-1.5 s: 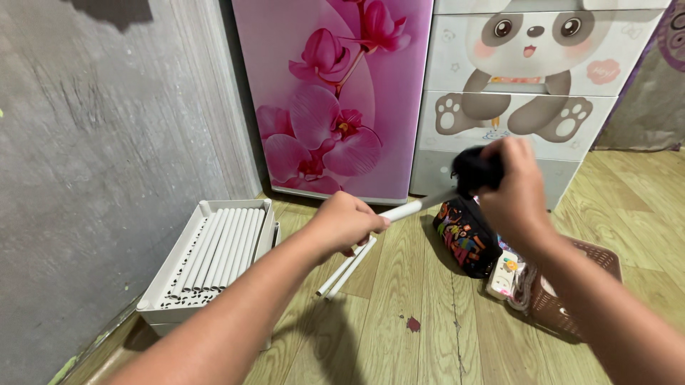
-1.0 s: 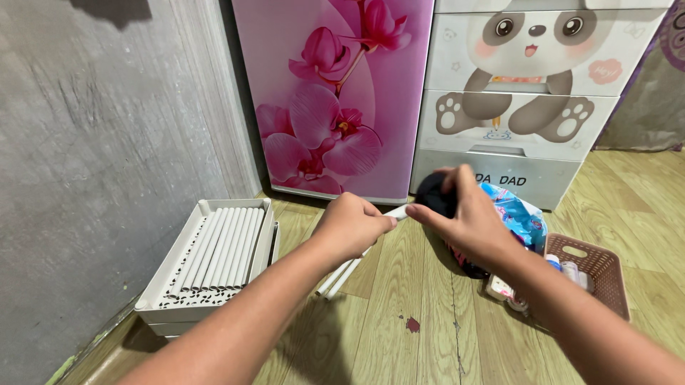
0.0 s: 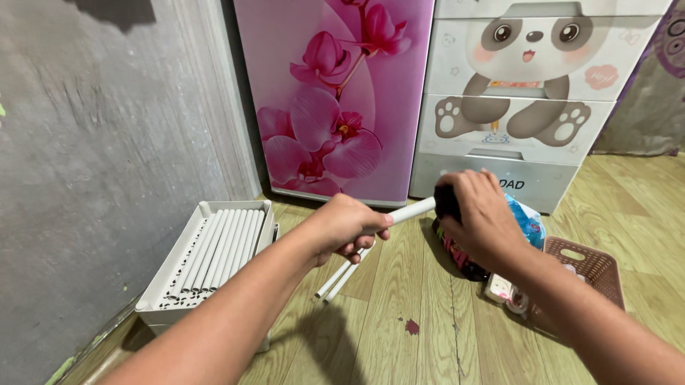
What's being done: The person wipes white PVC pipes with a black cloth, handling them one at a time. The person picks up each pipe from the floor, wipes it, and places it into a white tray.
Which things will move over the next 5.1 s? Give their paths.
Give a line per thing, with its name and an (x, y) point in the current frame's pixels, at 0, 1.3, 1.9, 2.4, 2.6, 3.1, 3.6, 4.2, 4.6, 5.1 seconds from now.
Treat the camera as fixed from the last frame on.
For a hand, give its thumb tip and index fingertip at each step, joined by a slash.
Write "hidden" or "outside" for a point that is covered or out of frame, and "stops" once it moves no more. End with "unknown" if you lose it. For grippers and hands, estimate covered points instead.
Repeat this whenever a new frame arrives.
black cloth: (446, 201) (468, 193) (428, 212) (426, 208) (430, 203) (410, 214) (445, 196) (456, 200) (427, 210) (415, 209)
left hand: (390, 218)/(383, 236) (379, 217)/(378, 230) (388, 217)/(390, 238) (392, 214)/(384, 225) (393, 218)/(382, 214) (402, 217)/(387, 220) (390, 206)/(382, 223) (383, 218)/(372, 223) (386, 222)/(373, 228) (391, 219)/(377, 227)
right hand: (443, 218)/(439, 184) (465, 207)/(465, 179) (427, 221)/(422, 204) (429, 223)/(422, 202) (434, 220)/(427, 196) (417, 223)/(410, 203) (445, 213)/(438, 185) (450, 216)/(446, 184) (428, 226)/(422, 196) (419, 224)/(410, 196)

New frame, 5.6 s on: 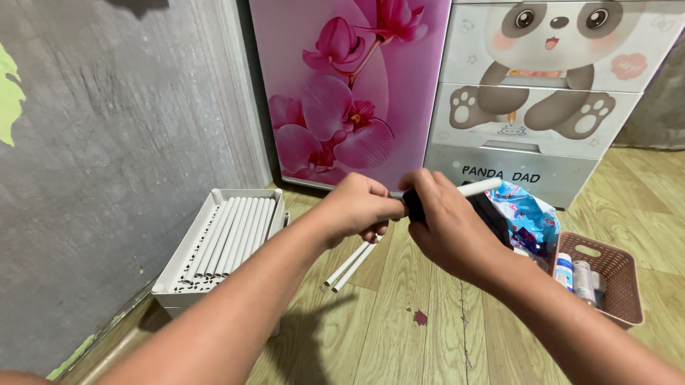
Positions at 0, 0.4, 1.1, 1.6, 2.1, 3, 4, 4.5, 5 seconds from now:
white PVC pipe: (428, 200) (420, 173) (437, 209) (433, 178) (437, 198) (464, 229) (430, 200) (419, 198) (411, 208)
black cloth: (414, 205) (520, 199) (468, 204) (421, 204) (486, 184) (431, 195) (489, 190) (456, 194) (436, 206)
left hand: (405, 209)/(392, 218) (389, 190)/(387, 203) (427, 213)/(422, 225) (423, 224)/(419, 225) (430, 217)/(415, 222) (434, 242)/(422, 252) (397, 212)/(383, 227) (401, 210)/(389, 225) (404, 219)/(391, 232)
right hand: (422, 217)/(414, 185) (525, 176)/(519, 174) (471, 178)/(461, 180) (424, 177)/(424, 185) (495, 161)/(481, 167) (431, 196)/(443, 167) (491, 200)/(483, 168) (455, 209)/(448, 179) (439, 219)/(424, 191)

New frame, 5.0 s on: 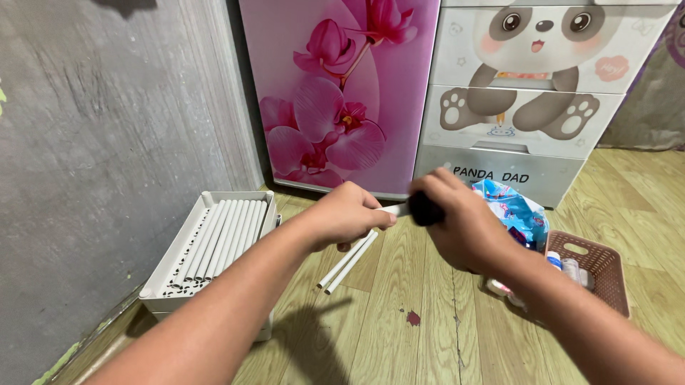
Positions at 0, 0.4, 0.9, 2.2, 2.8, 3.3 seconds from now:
white PVC pipe: (400, 210) (361, 179) (271, 221) (253, 236) stops
black cloth: (426, 207) (506, 208) (434, 244) (371, 231) (376, 257) (407, 251)
left hand: (395, 221)/(382, 233) (344, 197)/(345, 206) (274, 245)/(276, 246) (368, 224)/(366, 221) (380, 252)/(373, 248) (370, 245)/(368, 249)
right hand: (429, 220)/(414, 193) (494, 212)/(522, 190) (436, 228)/(430, 234) (379, 215)/(382, 216) (374, 251)/(374, 213) (407, 246)/(405, 243)

